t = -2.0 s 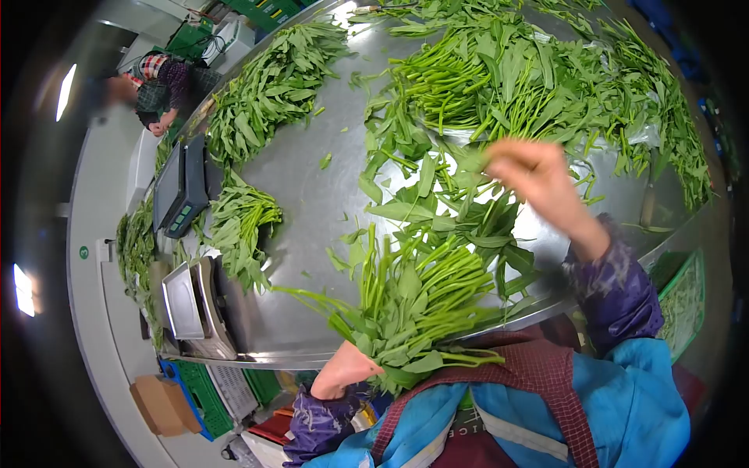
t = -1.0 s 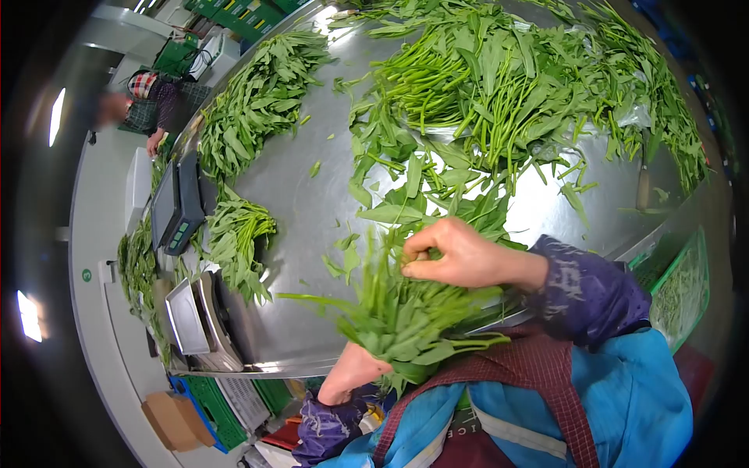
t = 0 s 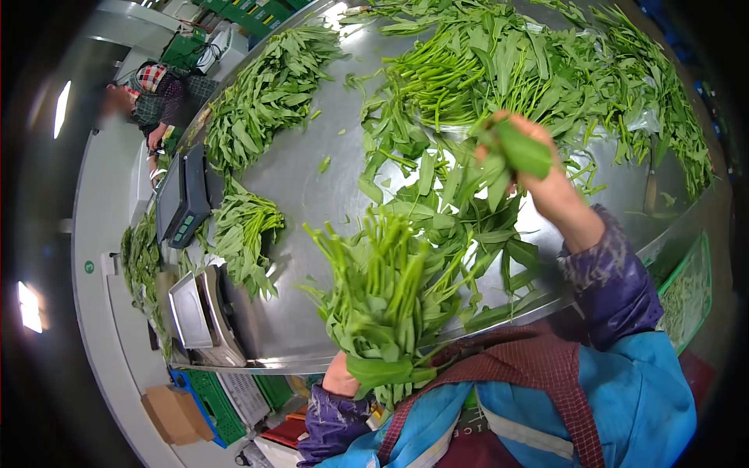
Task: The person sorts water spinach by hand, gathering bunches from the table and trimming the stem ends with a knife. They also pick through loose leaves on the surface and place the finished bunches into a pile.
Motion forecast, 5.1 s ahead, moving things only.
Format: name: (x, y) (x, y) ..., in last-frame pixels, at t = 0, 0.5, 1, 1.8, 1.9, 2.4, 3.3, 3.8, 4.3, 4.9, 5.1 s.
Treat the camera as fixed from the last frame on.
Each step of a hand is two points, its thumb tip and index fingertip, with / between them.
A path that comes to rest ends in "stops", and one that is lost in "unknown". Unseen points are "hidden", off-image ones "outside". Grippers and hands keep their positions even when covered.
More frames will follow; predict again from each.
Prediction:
bunch of water spinach: hidden hidden hidden (370, 301) (374, 301) (435, 286) (468, 324) (468, 171) (244, 211) (398, 259) (394, 259)
handful of water spinach leaves: (506, 152) (491, 166) (493, 180) hidden hidden hidden hidden hidden hidden hidden hidden
right hand: (489, 146)/(474, 132) (469, 180)/(461, 193) (470, 184)/(461, 194) (530, 261)/(517, 223) (518, 273)/(501, 215) (429, 294)/(429, 174) (465, 269)/(453, 259) (436, 68)/(434, 67) (212, 123)/(213, 114) (457, 304)/(456, 293) (448, 291)/(447, 273)

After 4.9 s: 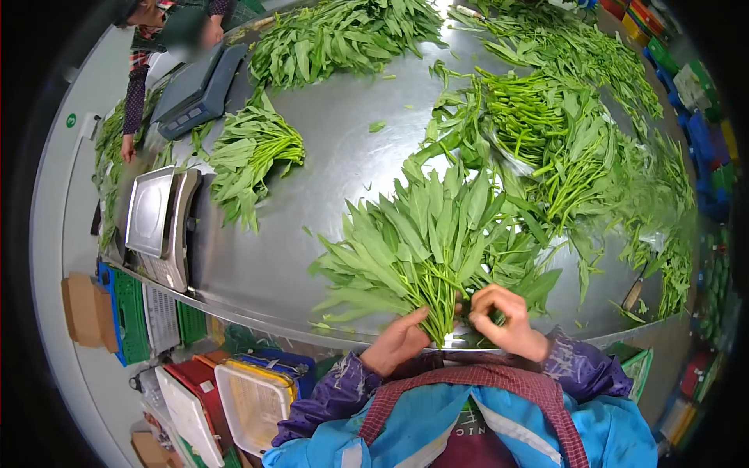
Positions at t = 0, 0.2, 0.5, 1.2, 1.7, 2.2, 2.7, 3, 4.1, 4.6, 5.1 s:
bunch of water spinach: (424, 252) (425, 250) (422, 247) (407, 245) (369, 265) (351, 250) (392, 246) (391, 249) (306, 226) (307, 228) (153, 199)
left hand: (426, 305)/(448, 295) (426, 304)/(450, 293) (427, 298)/(445, 292) (425, 314)/(426, 298) (331, 264)/(331, 251) (315, 250)/(303, 230) (326, 239)/(334, 214) (337, 244)/(347, 218) (317, 252)/(310, 233) (323, 227)/(315, 207) (214, 188)/(220, 174)
right hand: (471, 317)/(476, 307) (466, 302)/(472, 285) (446, 329)/(449, 317) (472, 257)/(474, 265) (480, 313)/(489, 316) (474, 318)/(486, 319) (463, 250)/(460, 240) (422, 254)/(430, 247) (492, 305)/(486, 294) (488, 301)/(482, 291) (485, 296)/(479, 286)

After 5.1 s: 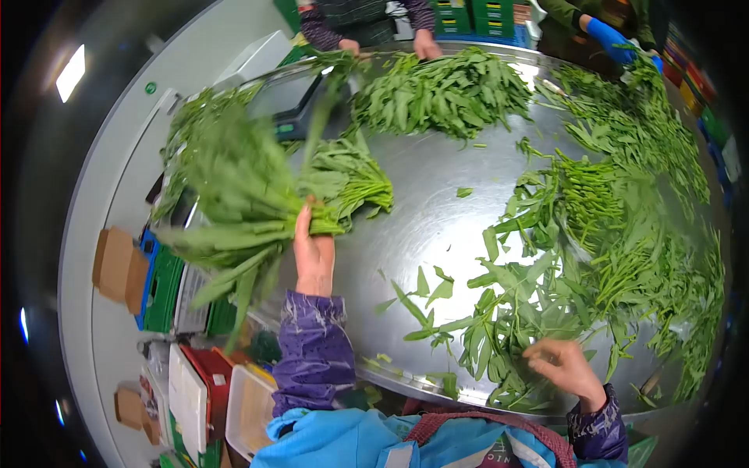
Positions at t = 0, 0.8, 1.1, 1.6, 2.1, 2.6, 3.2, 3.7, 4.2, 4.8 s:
bunch of water spinach: (248, 205) (359, 189) (359, 189) (359, 189) (359, 189) (359, 189) hidden hidden hidden hidden
bunch of water spinach: hidden hidden hidden (635, 216) (626, 205) (659, 227) (682, 241) (714, 305) (631, 351) (526, 320)
left hand: (311, 213)/(318, 202) (344, 223)/(357, 232) (375, 269)/(378, 263) (394, 292)/(397, 284) (396, 303)/(399, 295) (415, 305)/(414, 294) (593, 236)/(601, 198) (616, 258)/(629, 197) (611, 352)/(620, 306) (502, 267)/(521, 263)
right hand: (533, 364)/(530, 355) (617, 313)/(626, 280) (609, 284)/(608, 261) (609, 237)/(618, 206) (598, 229)/(598, 195) (654, 198)/(652, 181) (681, 231)/(682, 212) unknown

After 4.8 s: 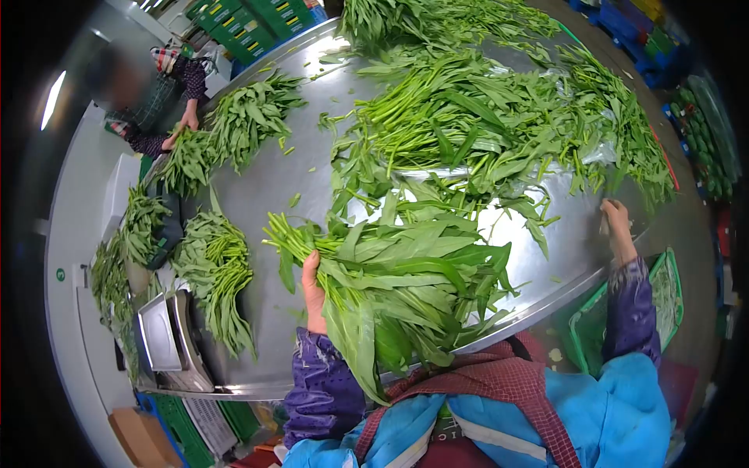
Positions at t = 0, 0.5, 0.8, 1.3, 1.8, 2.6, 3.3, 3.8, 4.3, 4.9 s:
bunch of water spinach: (380, 275) (419, 308) (419, 326) (375, 279) (387, 269) (356, 277) (349, 292) (365, 298) (386, 305) (354, 309)
curved knife with wooden handle: (609, 211) (426, 254) (499, 242) (489, 229) stops
left hand: (316, 251)/(341, 232) (425, 272)/(423, 250) (427, 292)/(431, 273) (369, 221)/(353, 194) (349, 287)/(347, 267) (338, 323)/(316, 288) (318, 338)/(318, 306) (330, 346)/(337, 302) (339, 346)/(347, 299) (332, 353)/(308, 311)
right hand: (599, 208)/(604, 202) (456, 251)/(454, 237) (501, 254)/(502, 241) (405, 316)/(412, 222) (395, 272)/(390, 239) (415, 343)/(406, 326) (428, 269)/(425, 248) (438, 206)/(446, 202) (446, 211)/(453, 208) (434, 218)/(438, 198)

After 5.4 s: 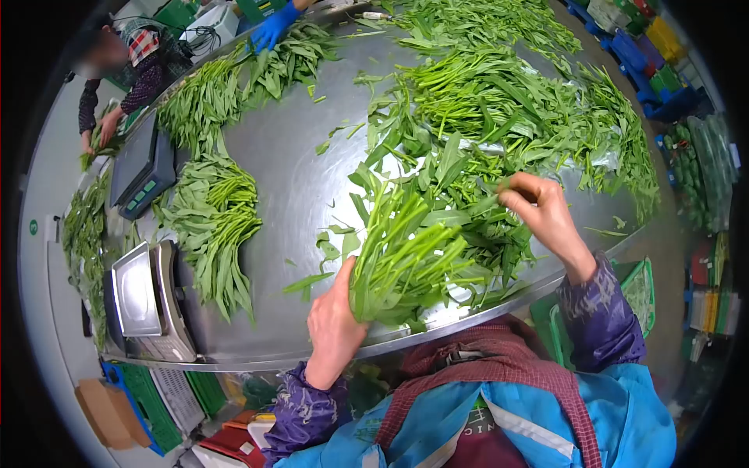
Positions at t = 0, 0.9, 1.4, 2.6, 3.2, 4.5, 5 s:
bunch of water spinach: (398, 263) (378, 249) (397, 248) (439, 247) (450, 254) (449, 278) (462, 281)
left hand: (373, 306)/(348, 258) (358, 300)/(325, 251) (371, 298)/(343, 247) (408, 296)/(389, 240) (414, 303)/(400, 244) (420, 304)/(409, 259) (430, 301)/(419, 255)
right hand: (499, 201)/(501, 201) (505, 242)/(501, 210) (500, 207)/(491, 188) (484, 270)/(487, 250) (503, 265)/(503, 223) (509, 237)/(503, 232) (484, 258)/(480, 260)

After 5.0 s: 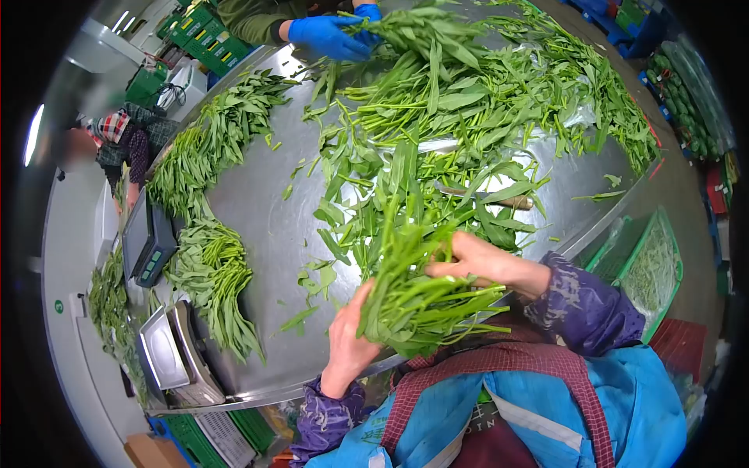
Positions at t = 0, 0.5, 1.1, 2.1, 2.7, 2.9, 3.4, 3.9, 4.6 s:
bunch of water spinach: (415, 298) (386, 283) (381, 293) (383, 302) (397, 295) (412, 303) (415, 312) (441, 323) (448, 320)
left hand: (393, 321)/(368, 280) (389, 329)/(367, 288) (392, 343)/(387, 304) (395, 360)/(394, 314) (397, 362)/(399, 308) (408, 363)/(413, 307) (410, 367)/(418, 319) (427, 378)/(441, 328) (424, 379)/(439, 322)
right hand: (426, 273)/(431, 273) (566, 177)/(561, 177) (420, 287)/(422, 286) (419, 283)/(400, 267) (558, 167)/(557, 148) (481, 249)/(468, 209) (503, 223)/(498, 182) (508, 214)/(501, 222) (524, 181)/(515, 176)

